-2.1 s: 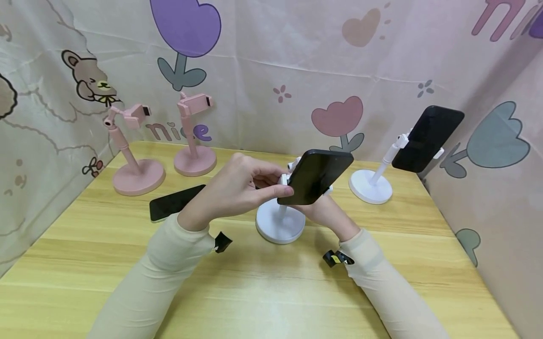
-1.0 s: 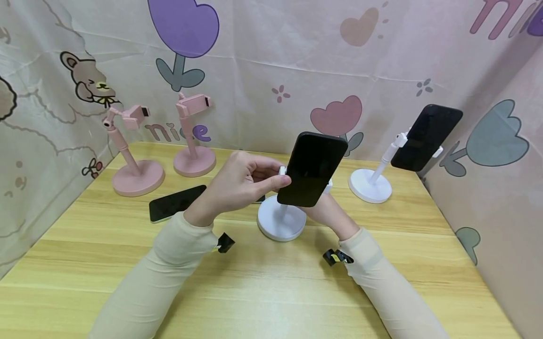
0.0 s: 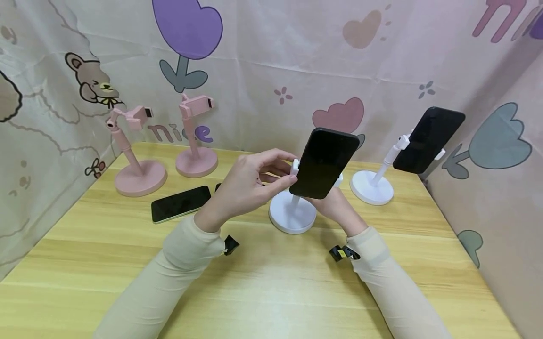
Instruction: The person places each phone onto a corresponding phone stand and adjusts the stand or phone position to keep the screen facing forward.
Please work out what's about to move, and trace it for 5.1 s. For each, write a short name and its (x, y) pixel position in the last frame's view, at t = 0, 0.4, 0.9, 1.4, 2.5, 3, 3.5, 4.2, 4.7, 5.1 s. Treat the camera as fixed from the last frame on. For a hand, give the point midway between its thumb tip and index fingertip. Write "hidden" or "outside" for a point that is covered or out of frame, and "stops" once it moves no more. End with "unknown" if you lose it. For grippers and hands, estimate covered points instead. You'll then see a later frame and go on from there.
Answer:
white phone stand: (295, 202) (299, 196) (304, 188) (308, 179) (313, 171) stops
black smartphone: (324, 164) (330, 158) (334, 149) (339, 139) (344, 131) stops
left hand: (292, 174) (288, 178) (282, 185) (278, 196) (275, 214) (267, 211) (255, 206) (242, 200) (234, 194) (219, 180)
right hand: (293, 186) (299, 181) (300, 176) (305, 167) (308, 158) (310, 162) (311, 162) (308, 161) (309, 160) (305, 172)

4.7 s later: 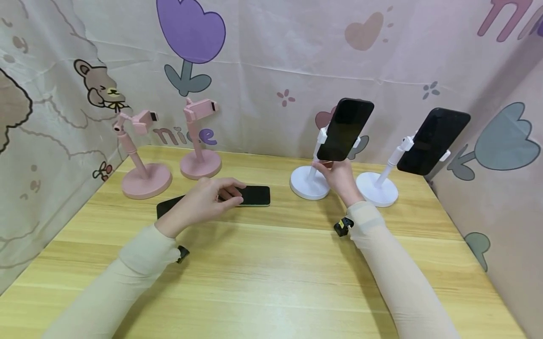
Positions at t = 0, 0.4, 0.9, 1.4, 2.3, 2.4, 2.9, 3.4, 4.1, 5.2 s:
pink phone stand: (197, 145) (197, 145) (197, 145) (197, 145) (197, 145) (197, 145) (197, 145) (197, 145) (212, 147) (233, 152)
left hand: (237, 196) (222, 183) (199, 165) (182, 146) (177, 125) (178, 123) (183, 121) (184, 123) (202, 131) (226, 136)
right hand: (312, 162) (308, 174) (294, 176) (272, 174) (236, 175) (233, 175) (225, 172) (222, 172) (223, 171) (227, 156)

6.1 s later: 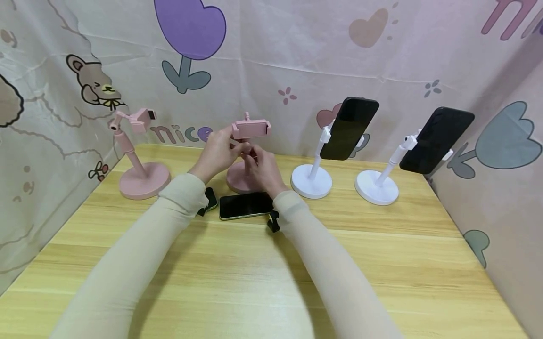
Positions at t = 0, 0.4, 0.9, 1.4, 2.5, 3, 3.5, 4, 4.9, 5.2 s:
pink phone stand: (248, 155) (254, 154) (260, 154) (268, 158) (288, 189) (297, 197) (303, 203) (308, 204) stops
left hand: (240, 140) (239, 147) (238, 151) (236, 157) (233, 168) (234, 174) (237, 180) (241, 186) (238, 195) (236, 198)
right hand: (238, 153) (245, 152) (251, 153) (258, 159) (278, 186) (288, 192) (297, 194) (304, 196) (305, 203) (305, 220)

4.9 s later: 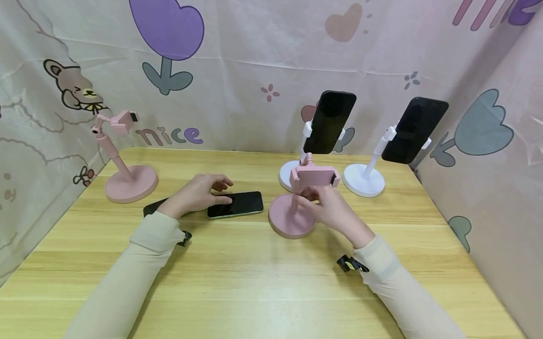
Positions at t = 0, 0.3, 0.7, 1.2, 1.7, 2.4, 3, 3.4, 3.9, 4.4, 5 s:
green-edged smartphone: (236, 204) (236, 204) (236, 204) (236, 204) (236, 204) (227, 205) (223, 211) (222, 217) (219, 224) (223, 232) (231, 229)
left hand: (225, 194) (223, 196) (221, 201) (222, 204) (217, 195) (211, 190) (211, 186) (213, 185) (215, 185) (215, 180) (214, 178)
right hand: (291, 198) (291, 215) (270, 223) (239, 217) (224, 211) (216, 212) (215, 217) (212, 221) (212, 232) (211, 235) (215, 227)

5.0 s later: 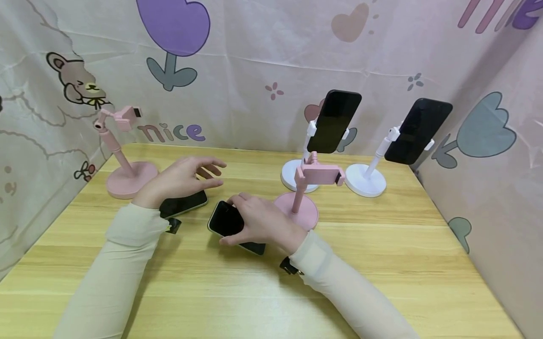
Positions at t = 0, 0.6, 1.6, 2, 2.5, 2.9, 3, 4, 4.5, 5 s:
green-edged smartphone: (234, 227) (240, 227) (244, 213) (265, 199) (294, 182) (308, 170) (315, 166) (347, 151) stops
left hand: (217, 175) (218, 176) (230, 181) (235, 181) (245, 181) (253, 181) (256, 181) (272, 189) (283, 188) (298, 178)
right hand: (217, 224) (222, 224) (228, 210) (253, 195) (282, 173) (301, 157) (308, 153) (346, 133) (339, 133) (344, 130)

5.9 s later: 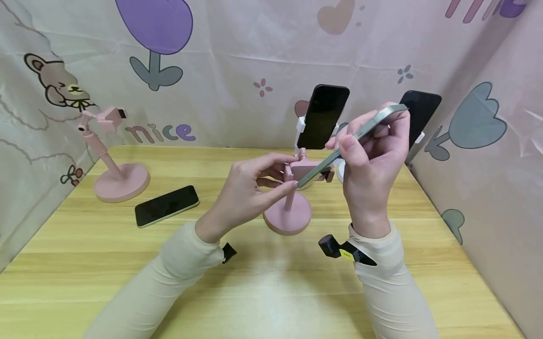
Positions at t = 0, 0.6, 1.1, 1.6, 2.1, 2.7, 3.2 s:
green-edged smartphone: (354, 141) (361, 143) (363, 145) (357, 149) (351, 151) (343, 150) (338, 148)
right hand: (356, 124) (364, 125) (369, 124) (357, 130) (348, 131) (337, 133) (333, 131)

